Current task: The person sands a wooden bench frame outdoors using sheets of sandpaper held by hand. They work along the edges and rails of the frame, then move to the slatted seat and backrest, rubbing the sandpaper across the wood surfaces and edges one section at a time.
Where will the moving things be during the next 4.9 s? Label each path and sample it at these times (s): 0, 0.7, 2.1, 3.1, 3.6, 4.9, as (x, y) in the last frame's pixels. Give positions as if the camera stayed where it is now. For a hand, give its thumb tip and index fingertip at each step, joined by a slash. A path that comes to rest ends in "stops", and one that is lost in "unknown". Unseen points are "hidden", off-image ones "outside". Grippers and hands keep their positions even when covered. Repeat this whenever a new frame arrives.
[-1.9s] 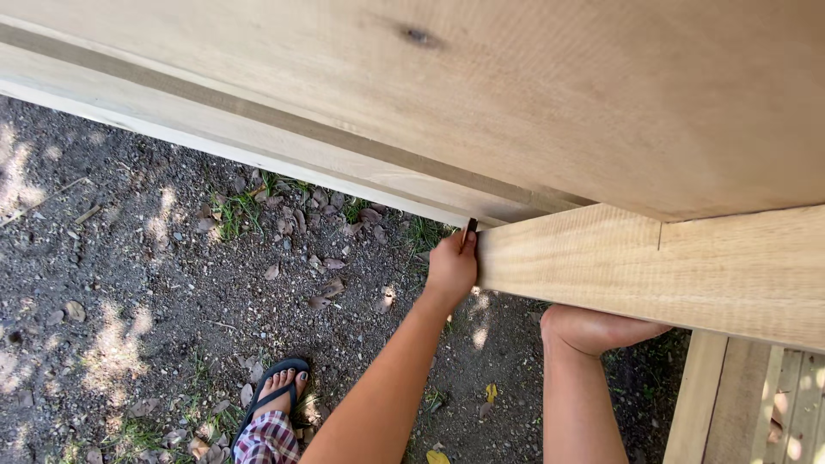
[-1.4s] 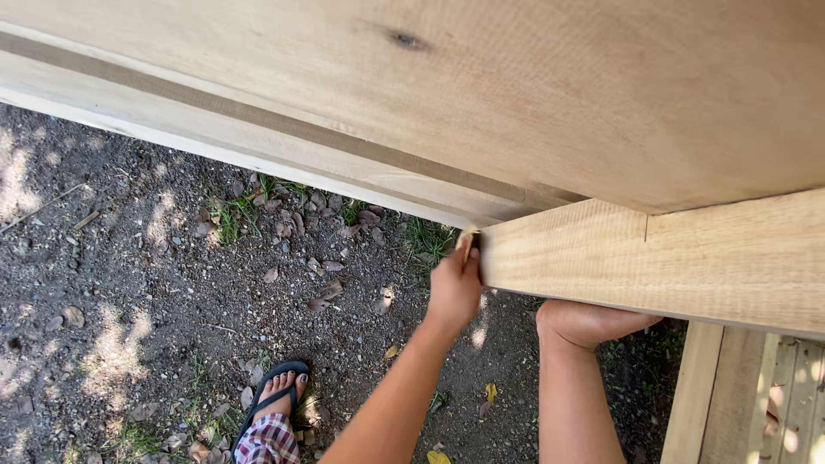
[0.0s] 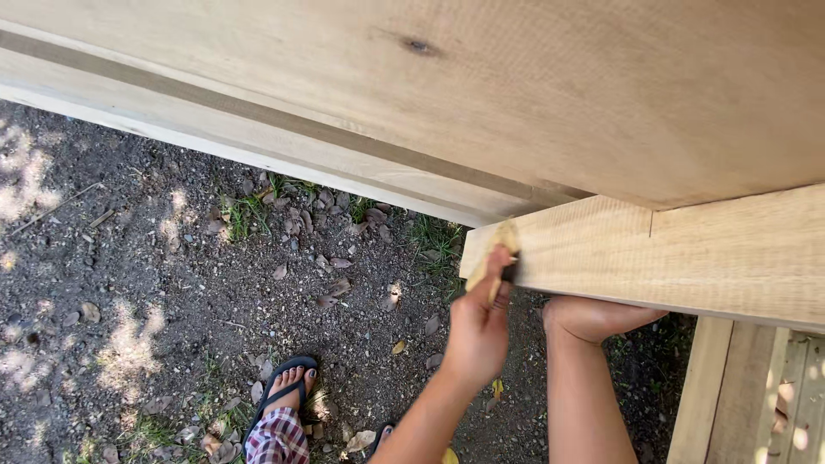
folded sandpaper sheet, dark grey with tan backing: (499, 256) (464, 252) (597, 229) (532, 327) hidden hidden
left hand: (504, 286)/(499, 254) (465, 258)/(471, 268) (597, 261)/(597, 211) unknown
right hand: (677, 299)/(666, 234) (671, 293)/(662, 231) (552, 341)/(581, 310) unknown

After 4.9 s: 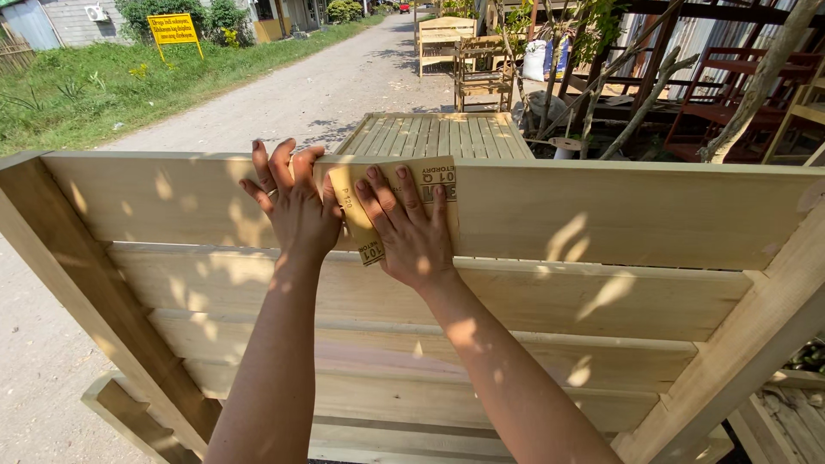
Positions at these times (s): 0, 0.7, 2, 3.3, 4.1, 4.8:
folded sandpaper sheet, dark grey with tan backing: (397, 206) (458, 201) (96, 175) (168, 334) (88, 176) (153, 329)
left hand: (335, 164)/(322, 147) (317, 177)/(307, 140) (51, 235)/(69, 213) (103, 221)/(141, 214) (80, 217)/(126, 209) (82, 221)/(109, 212)
right hand: (373, 225)/(354, 172) (412, 219)/(439, 178) (69, 200)/(86, 152) (156, 350)/(174, 293) (83, 222)/(81, 167) (142, 343)/(152, 289)

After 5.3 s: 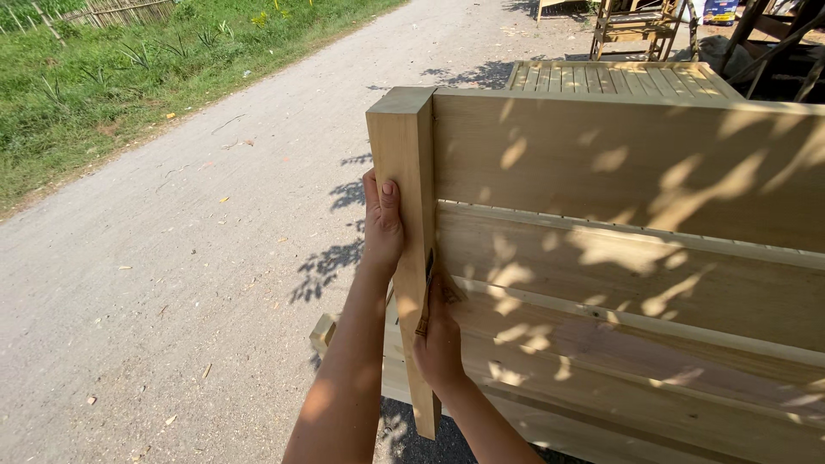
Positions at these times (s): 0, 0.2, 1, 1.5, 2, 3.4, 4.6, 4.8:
folded sandpaper sheet, dark grey with tan backing: (432, 294) (428, 229) (425, 328) (430, 309) (425, 281) (429, 130) (424, 353) (425, 356)
left hand: (388, 179)/(396, 171) (389, 178)/(396, 168) (398, 236)/(399, 213) (397, 242)/(400, 221) (399, 242)/(408, 219) (380, 179)/(403, 162) (399, 301)/(411, 287) (398, 307)/(411, 294)
right hand: (428, 312)/(432, 254) (420, 249)/(426, 207) (411, 325)/(434, 282) (425, 323)/(432, 275) (415, 291)/(432, 251) (422, 181)/(423, 153) (422, 337)/(435, 302) (416, 354)/(435, 315)

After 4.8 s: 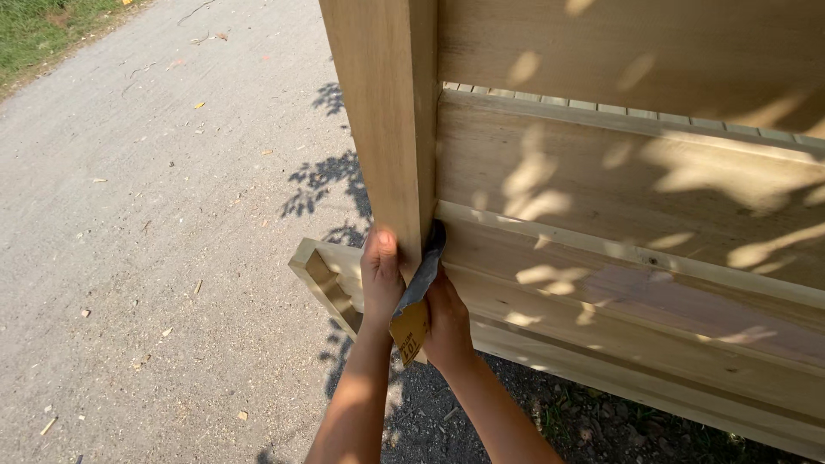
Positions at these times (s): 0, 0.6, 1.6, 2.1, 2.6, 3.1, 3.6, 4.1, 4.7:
folded sandpaper sheet, dark grey with tan backing: (418, 296) (425, 262) (417, 254) (427, 248) (429, 262) (429, 244) (432, 243) (435, 280) (431, 314)
left hand: (385, 236)/(402, 219) (383, 263)/(397, 248) (385, 255)/(409, 234) (385, 253)/(400, 222) (385, 253)/(403, 228) (384, 251)/(406, 220) (390, 254)/(401, 221) (386, 285)/(401, 254) (394, 299)/(414, 285)
right hand: (407, 293)/(431, 247) (424, 296)/(433, 254) (417, 293)/(427, 262) (421, 286)/(431, 254) (424, 295)/(431, 260) (419, 279)/(432, 242) (428, 278)/(435, 245) (432, 315)/(438, 287) (429, 339)/(435, 308)

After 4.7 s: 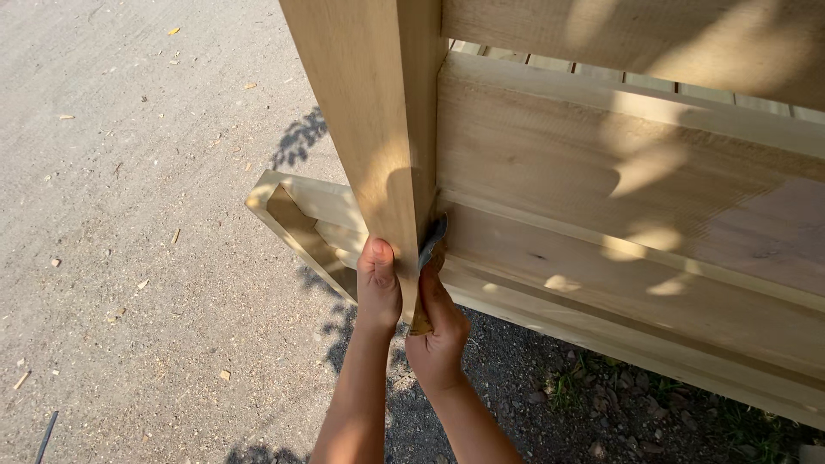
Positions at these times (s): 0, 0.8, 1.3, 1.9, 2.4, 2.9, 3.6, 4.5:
folded sandpaper sheet, dark grey with tan backing: (428, 268) (412, 249) (432, 277) (437, 247) (448, 285) (448, 294) (448, 283) (433, 301)
left hand: (377, 246)/(406, 230) (372, 251)/(400, 239) (371, 257)/(402, 253) (396, 260)/(413, 240) (374, 283)/(385, 249) (380, 287)/(405, 265) (383, 298)/(392, 269) (369, 298)/(370, 266)
right hand: (424, 299)/(434, 260) (406, 297)/(424, 260) (416, 331)/(426, 276) (410, 293)/(442, 258) (415, 318)/(455, 282) (429, 322)/(459, 277) (426, 331)/(447, 289) (425, 328)/(431, 282)

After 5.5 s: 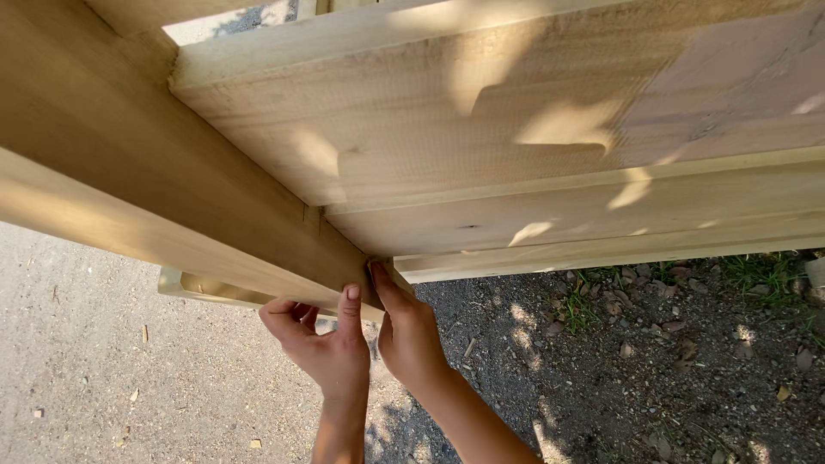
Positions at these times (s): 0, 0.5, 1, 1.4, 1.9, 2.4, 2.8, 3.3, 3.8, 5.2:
folded sandpaper sheet, dark grey with tan backing: (388, 275) (390, 275) (388, 270) (388, 269) (390, 273) (409, 285) (418, 287) (418, 307) (476, 333) (498, 349)
left hand: (353, 286)/(307, 296) (355, 286)/(303, 293) (357, 282)/(305, 294) (360, 279)/(305, 289) (337, 293)/(311, 280) (359, 301)/(375, 291) (417, 303)/(377, 290) (406, 307)/(386, 301) (409, 325)/(375, 312) (471, 329)/(478, 325)
right hand: (394, 297)/(378, 256) (394, 292)/(382, 272) (392, 286)/(384, 254) (395, 298)/(383, 256) (399, 303)/(398, 273) (419, 310)/(399, 313) (422, 312)/(408, 313) (431, 304)/(417, 298) (439, 316)/(436, 305) (496, 354)/(510, 302)

